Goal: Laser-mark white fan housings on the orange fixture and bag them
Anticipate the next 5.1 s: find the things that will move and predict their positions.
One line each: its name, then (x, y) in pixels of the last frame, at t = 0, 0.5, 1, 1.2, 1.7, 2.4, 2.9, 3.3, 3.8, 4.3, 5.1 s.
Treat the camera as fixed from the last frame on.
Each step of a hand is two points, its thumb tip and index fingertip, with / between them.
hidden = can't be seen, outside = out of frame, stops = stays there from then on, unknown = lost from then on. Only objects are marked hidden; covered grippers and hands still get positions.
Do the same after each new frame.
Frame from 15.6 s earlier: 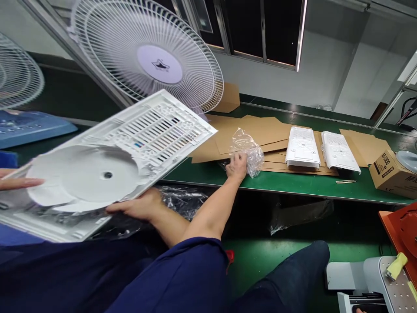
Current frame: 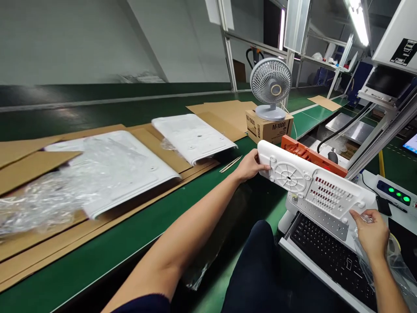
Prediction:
white fan housing: (313, 185) (311, 176) (312, 169) (312, 169) (312, 167) (309, 165) (312, 167) stops
clear plastic bag: (391, 274) (375, 258) (369, 240) (370, 238) (367, 234) (372, 246) (377, 252) (382, 259) (393, 287) outside outside
left hand: (273, 168)/(266, 155) (277, 159)/(271, 147) (280, 154)/(274, 143) (280, 154)/(274, 143) (280, 152)/(275, 139) (279, 154)/(272, 142) (287, 154)/(282, 135) (287, 154)/(285, 136) (281, 165)/(273, 148) (269, 241)/(267, 231) (266, 223)/(264, 217)
right hand: (353, 208)/(363, 217) (341, 201)/(348, 209) (340, 195)/(347, 200) (340, 194)/(347, 198) (340, 192)/(347, 194) (340, 191)/(347, 192) (341, 192)/(347, 192) (341, 193)/(346, 191) (359, 216)/(362, 217) (377, 301)/(374, 302) (352, 271)/(350, 275)

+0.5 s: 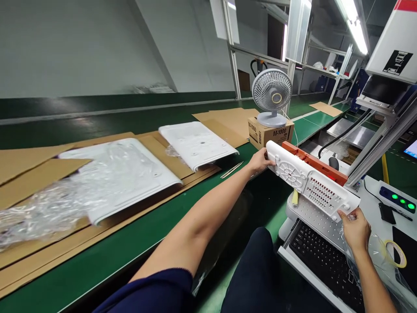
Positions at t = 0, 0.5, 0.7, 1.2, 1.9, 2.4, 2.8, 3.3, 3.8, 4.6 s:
white fan housing: (310, 183) (311, 176) (311, 175) (311, 173) (308, 171) (311, 173) stops
clear plastic bag: (378, 271) (372, 251) (372, 249) (369, 244) (375, 257) (380, 264) (387, 272) (398, 305) outside outside
left hand: (277, 165)/(271, 153) (280, 161)/(274, 149) (280, 160)/(274, 149) (280, 158)/(275, 145) (279, 160)/(273, 149) (287, 160)/(282, 141) (287, 160)/(285, 143) (281, 171)/(273, 154) (269, 250)/(267, 239) (265, 231)/(264, 225)
right hand: (342, 209)/(349, 217) (340, 202)/(348, 207) (340, 201)/(348, 206) (340, 199)/(348, 201) (340, 198)/(348, 199) (342, 199)/(348, 199) (342, 200)/(348, 198) (361, 224)/(364, 226) outside (354, 286)/(352, 290)

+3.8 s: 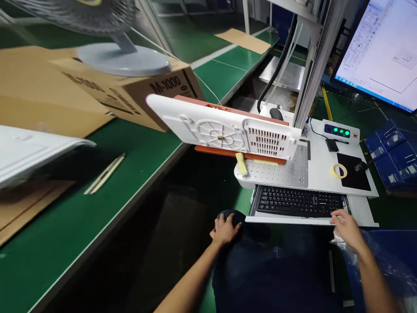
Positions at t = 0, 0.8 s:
clear plastic bag: (371, 265) (328, 243)
left hand: (238, 220)/(232, 213) (219, 210)/(216, 205)
right hand: (334, 215)/(333, 215) (312, 208)/(313, 210)

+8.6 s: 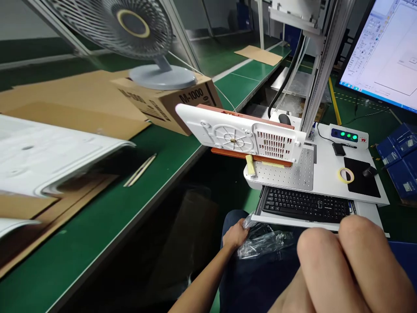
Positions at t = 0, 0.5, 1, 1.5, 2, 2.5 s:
clear plastic bag: hidden (259, 238) (187, 237) (174, 231) (301, 199) (298, 219)

